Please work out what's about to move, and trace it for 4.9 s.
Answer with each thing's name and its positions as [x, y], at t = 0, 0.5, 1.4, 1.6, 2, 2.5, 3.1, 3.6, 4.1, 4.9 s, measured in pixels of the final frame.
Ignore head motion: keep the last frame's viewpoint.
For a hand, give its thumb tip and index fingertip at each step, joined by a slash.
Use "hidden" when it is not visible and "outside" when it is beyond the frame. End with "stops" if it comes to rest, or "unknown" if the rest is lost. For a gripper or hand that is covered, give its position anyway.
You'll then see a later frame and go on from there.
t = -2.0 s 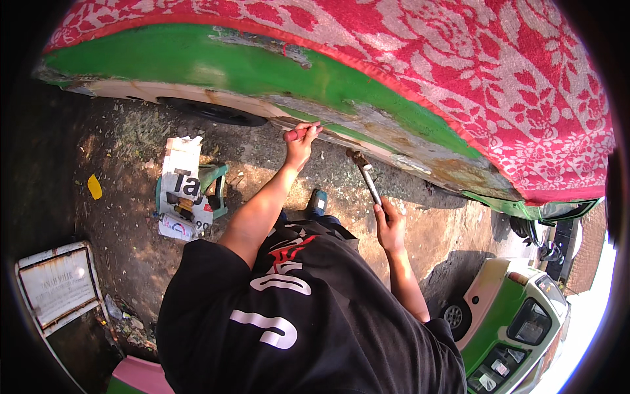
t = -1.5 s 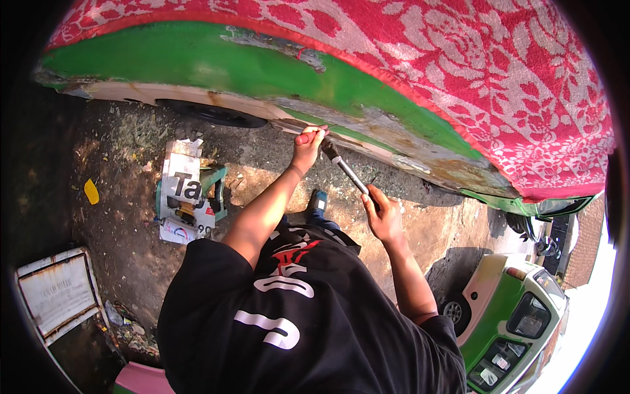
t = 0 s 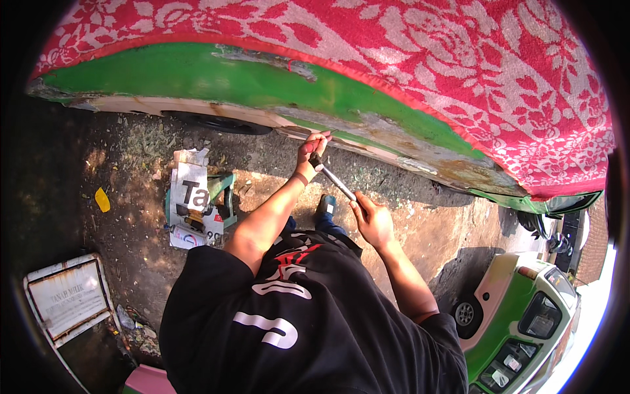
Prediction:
red-handled screwdriver: [315, 144] [312, 142] [314, 145] [314, 144] [321, 142] [330, 153] [337, 151] [339, 158] [325, 151] [320, 146]
metal hammer: [335, 180] [333, 180] [334, 181] [334, 183] [360, 175] [370, 191] [358, 191] [388, 184] [385, 187] [325, 188]
left hand: [326, 140]/[326, 139] [321, 138]/[323, 137] [323, 142]/[324, 140] [324, 141]/[326, 140] [327, 143]/[327, 141] [337, 154]/[338, 150] [341, 151]/[343, 144] [344, 158]/[347, 150] [335, 148]/[336, 146] [331, 143]/[331, 141]
right hand: [352, 204]/[356, 193] [350, 204]/[354, 193] [354, 206]/[358, 194] [352, 208]/[356, 194] [373, 203]/[376, 194] [376, 217]/[380, 209] [368, 215]/[372, 205] [390, 210]/[392, 203] [390, 213]/[393, 205] [354, 205]/[355, 190]

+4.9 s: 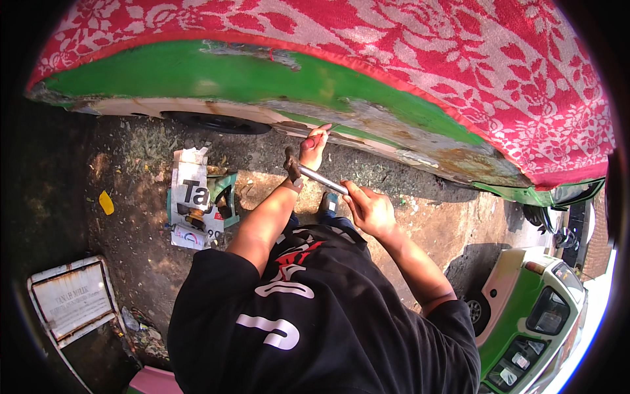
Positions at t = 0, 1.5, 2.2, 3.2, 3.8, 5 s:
red-handled screwdriver: [315, 139] [335, 150] [337, 152] [369, 172] [374, 168] [364, 169]
metal hammer: [318, 178] [362, 180] [376, 183] [404, 198] [408, 216] [379, 215]
left hand: [325, 135]/[326, 134] [337, 156]/[341, 145] [338, 157]/[344, 147] [366, 174]/[370, 171] [369, 171]/[373, 167] [359, 174]/[361, 167]
right hand: [349, 195]/[349, 179] [372, 210]/[375, 200] [382, 209]/[384, 200] [401, 223]/[400, 216] [398, 235]/[396, 230] [372, 227]/[363, 228]

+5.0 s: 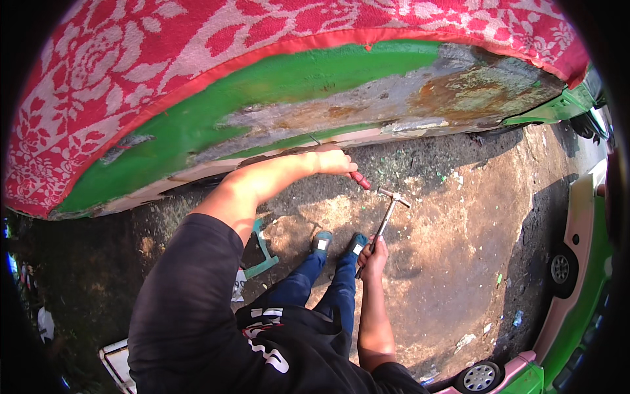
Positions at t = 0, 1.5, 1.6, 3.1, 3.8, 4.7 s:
metal hammer: [387, 218] [376, 210] [382, 211] [394, 209] [392, 204] [370, 219]
left hand: [345, 178]/[346, 170] [351, 167]/[347, 164] stops
right hand: [382, 236]/[371, 239] [379, 228]/[367, 230] [380, 228]/[368, 229] [389, 226]/[377, 224] [386, 223]/[373, 223] [359, 241]/[356, 239]

